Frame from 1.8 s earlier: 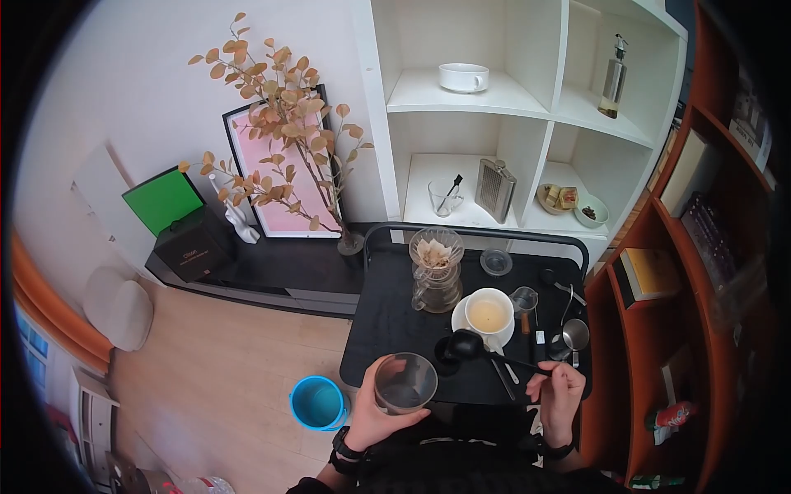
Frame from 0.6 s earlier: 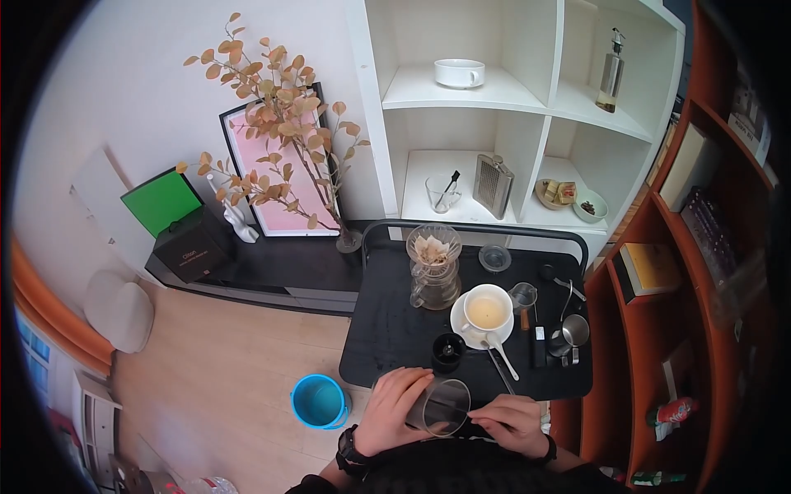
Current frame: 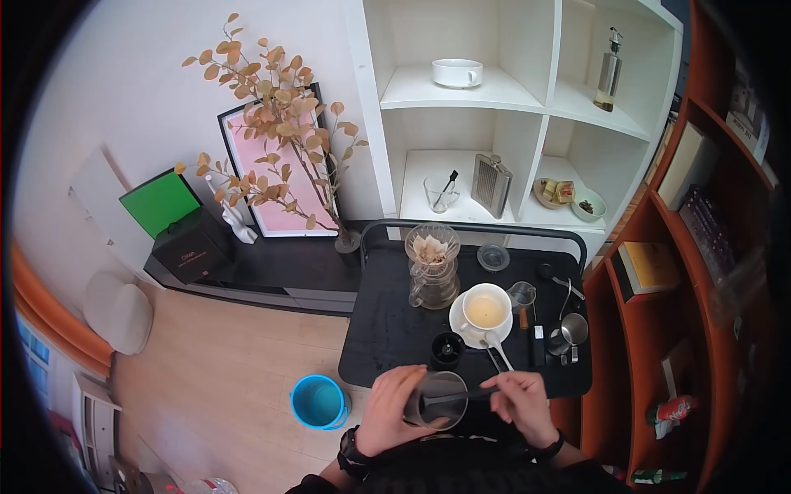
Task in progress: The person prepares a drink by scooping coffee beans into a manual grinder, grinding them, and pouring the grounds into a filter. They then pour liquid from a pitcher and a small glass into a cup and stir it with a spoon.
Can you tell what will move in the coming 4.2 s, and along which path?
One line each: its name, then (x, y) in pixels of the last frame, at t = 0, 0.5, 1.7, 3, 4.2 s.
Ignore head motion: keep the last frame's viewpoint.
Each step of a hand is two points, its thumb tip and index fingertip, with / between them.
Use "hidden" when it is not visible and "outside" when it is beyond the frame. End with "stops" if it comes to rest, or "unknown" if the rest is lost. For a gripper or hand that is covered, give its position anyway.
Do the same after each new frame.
clear plastic jar: (434, 400) (406, 380) (400, 384) (388, 254) (388, 254)
black coffee scoop: (455, 396) (487, 346) (409, 392) hidden hidden
grinder crank handle with lid and black knob: (560, 280) (560, 280) (560, 280) (560, 280) (553, 333)
left hand: (443, 419)/(426, 371) (429, 406)/(391, 353) (420, 410)/(387, 358) (366, 322)/(361, 315) (398, 358)/(398, 358)
right hand: (501, 377)/(482, 386) (549, 383)/(533, 376) (483, 403)/(476, 379) (593, 343)/(588, 340) (560, 355)/(553, 366)

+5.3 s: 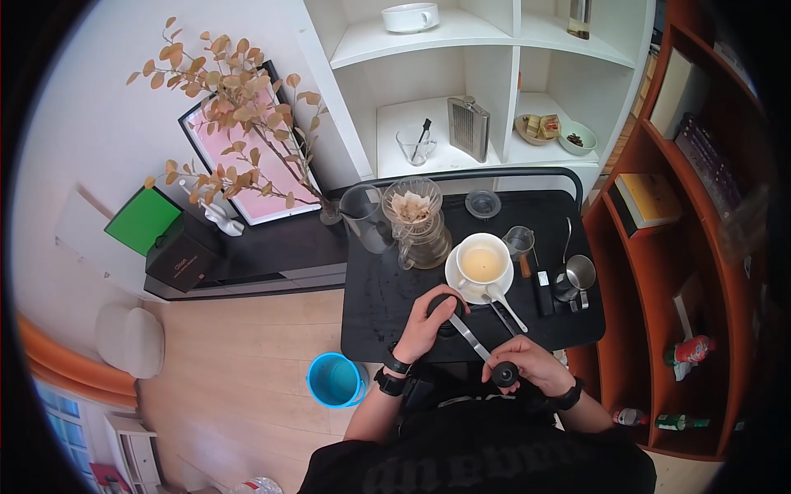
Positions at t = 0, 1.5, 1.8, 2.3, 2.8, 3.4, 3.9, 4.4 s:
black manual coffee grinder body: (445, 320) (452, 337) (453, 347) (474, 380) (425, 340) (428, 347) (428, 359) (433, 347)
grinder crank handle with lid and black knob: (471, 338) (493, 376) (490, 374) (502, 361) (475, 331) (474, 338) (477, 340) (485, 323)
left hand: (454, 301)/(463, 303) (466, 350)/(444, 324) (467, 362)/(448, 336) (476, 396)/(473, 363) (443, 359)/(424, 331) (420, 372)/(426, 336) (414, 381)/(439, 352) (377, 328)/(425, 340)
right hand: (491, 360)/(487, 378) (500, 417)/(479, 369) (483, 393)/(454, 363) (474, 318)/(495, 304) (495, 346)/(492, 352) (495, 359)/(491, 363) (499, 358)/(494, 360) (505, 343)/(502, 349)

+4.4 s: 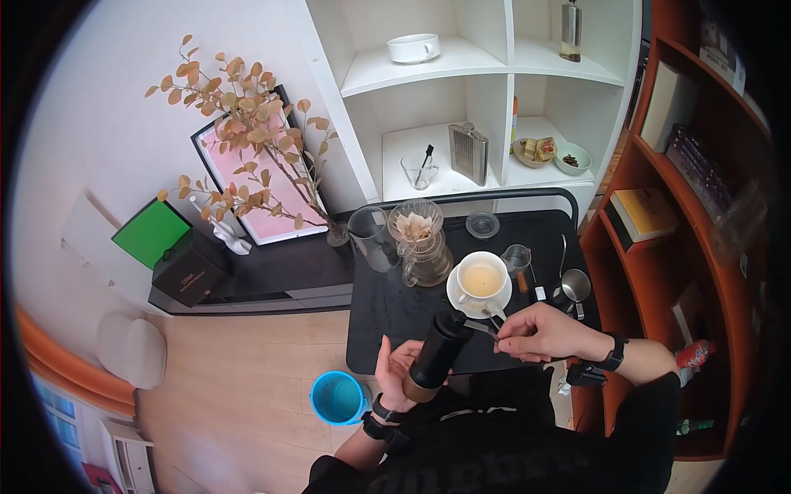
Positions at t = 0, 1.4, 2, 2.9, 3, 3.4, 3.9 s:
black manual coffee grinder body: (435, 357) (456, 358) (413, 341) (468, 388) (458, 392) (467, 384) (444, 354)
grinder crank handle with lid and black knob: (482, 329) (489, 371) (458, 361) (508, 351) (504, 349) (508, 371) (486, 372)
left hand: (382, 337)/(427, 348) (419, 344)/(439, 344) (371, 336)/(391, 336) (428, 362)/(445, 367) (413, 360)/(437, 369) (432, 361)/(446, 367) (403, 344)/(417, 348)
right hand: (501, 347)/(499, 354) (488, 429)/(483, 402) (480, 414)/(477, 393) (499, 349)/(487, 316) (508, 322)/(508, 298) (501, 382)/(498, 359) (500, 402)/(498, 379)

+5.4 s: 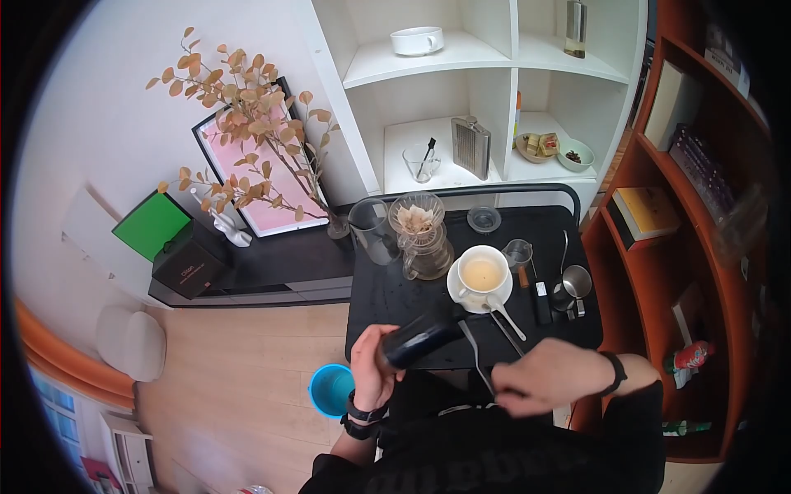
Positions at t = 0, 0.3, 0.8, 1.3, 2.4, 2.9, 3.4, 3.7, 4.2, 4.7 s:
black manual coffee grinder body: (418, 338) (454, 389) (454, 400) (458, 397) (456, 389) (465, 385) (462, 373) (412, 342) (457, 383) (430, 336)
grinder crank handle with lid and black knob: (476, 357) (507, 350) (510, 367) (510, 361) (509, 353) (511, 348) (505, 348) (474, 336) (504, 346) (473, 348)
left hand: (372, 329)/(396, 333) (419, 351)/(437, 362) (423, 358)/(436, 367) (422, 355)/(439, 366) (422, 346)/(437, 357) (432, 347)/(444, 360) (424, 341)/(439, 352) (378, 328)/(394, 332) (423, 348)/(437, 353) (405, 335)/(428, 340)
right hand: (503, 406)/(513, 387) (516, 306)/(530, 299) (516, 330)/(531, 315) (509, 327)/(528, 310) (521, 316)/(535, 305) (510, 320)/(526, 302) (490, 362)/(502, 333) (501, 346)/(513, 328) (505, 305)/(517, 288) (486, 417)/(494, 396)

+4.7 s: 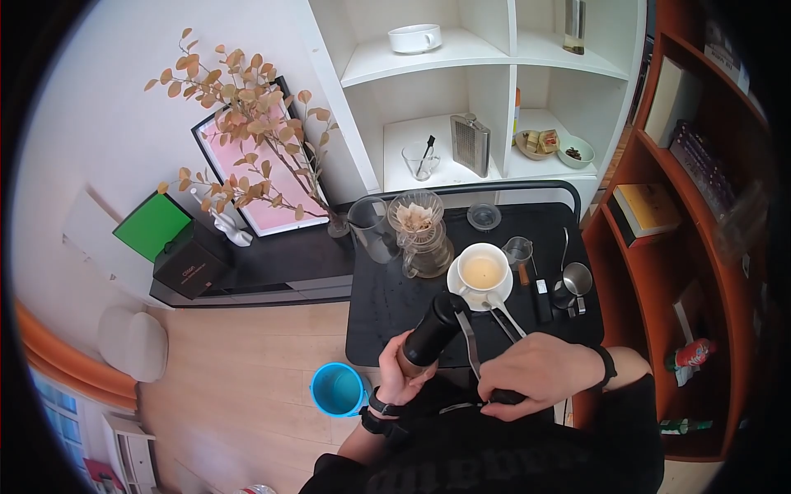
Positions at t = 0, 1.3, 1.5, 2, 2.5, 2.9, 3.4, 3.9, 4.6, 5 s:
black manual coffee grinder body: (430, 335) (432, 378) (404, 338) (404, 340) (405, 349) (431, 382) (445, 381) (451, 385) (416, 357) (460, 371)
grinder crank handle with lid and black knob: (472, 347) (486, 344) (462, 353) (468, 348) (473, 352) (493, 346) (498, 344) (506, 349) (482, 334) (503, 331)
left hand: (405, 333)/(428, 339) (401, 340)/(420, 352) (365, 330)/(385, 334) (371, 328)/(395, 335) (372, 330)/(395, 338) (397, 341)/(418, 353) (406, 343)/(425, 352) (414, 343)/(431, 352) (371, 326)/(393, 337) (413, 340)/(431, 346)
right hand: (485, 416)/(493, 395) (503, 321)/(515, 294) (503, 409)/(499, 380) (505, 384)/(509, 354) (509, 379)/(516, 349) (512, 332)/(527, 303) (508, 330)/(519, 298) (514, 344)/(530, 306) (500, 328)/(515, 306) (503, 325)/(510, 292)

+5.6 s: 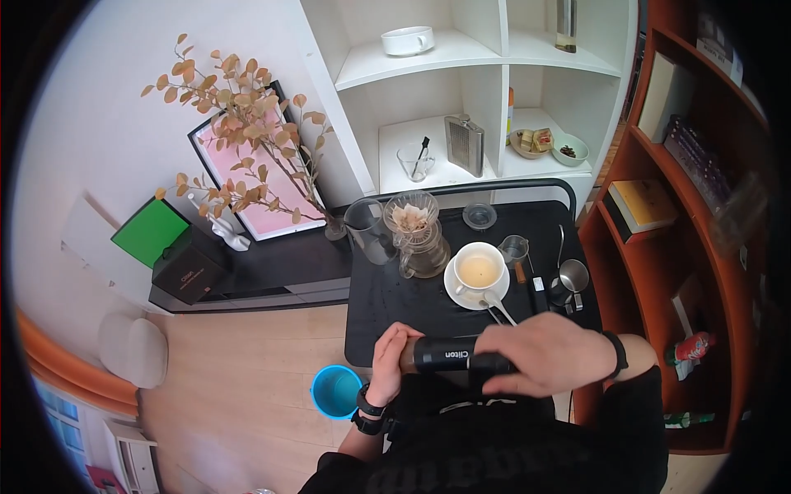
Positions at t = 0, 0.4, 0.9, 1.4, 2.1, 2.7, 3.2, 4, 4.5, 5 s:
black manual coffee grinder body: (446, 354) (413, 368) (433, 371) (444, 367) (434, 383) (422, 372) (437, 377) (413, 334) (410, 345) (412, 354)
grinder crank handle with lid and black knob: (486, 362) (478, 337) (482, 327) (490, 340) (496, 341) (487, 340) (491, 340) (469, 357) (473, 363) (483, 359)
left hand: (402, 333)/(419, 338) (361, 333)/(388, 341) (384, 336)/(406, 343) (393, 340)/(412, 346) (386, 342)/(407, 351) (371, 334)/(396, 343) (389, 338)/(411, 348) (346, 325)/(371, 325) (344, 333)/(371, 331) (357, 332)/(383, 335)
right hand: (486, 396)/(482, 350) (499, 321)/(509, 298) (488, 298)/(499, 271) (490, 359)/(491, 320) (508, 323)/(518, 295) (503, 324)/(515, 302) (501, 317)/(509, 293) (488, 402)/(487, 380) (490, 398)/(492, 377) (498, 378)/(500, 355)

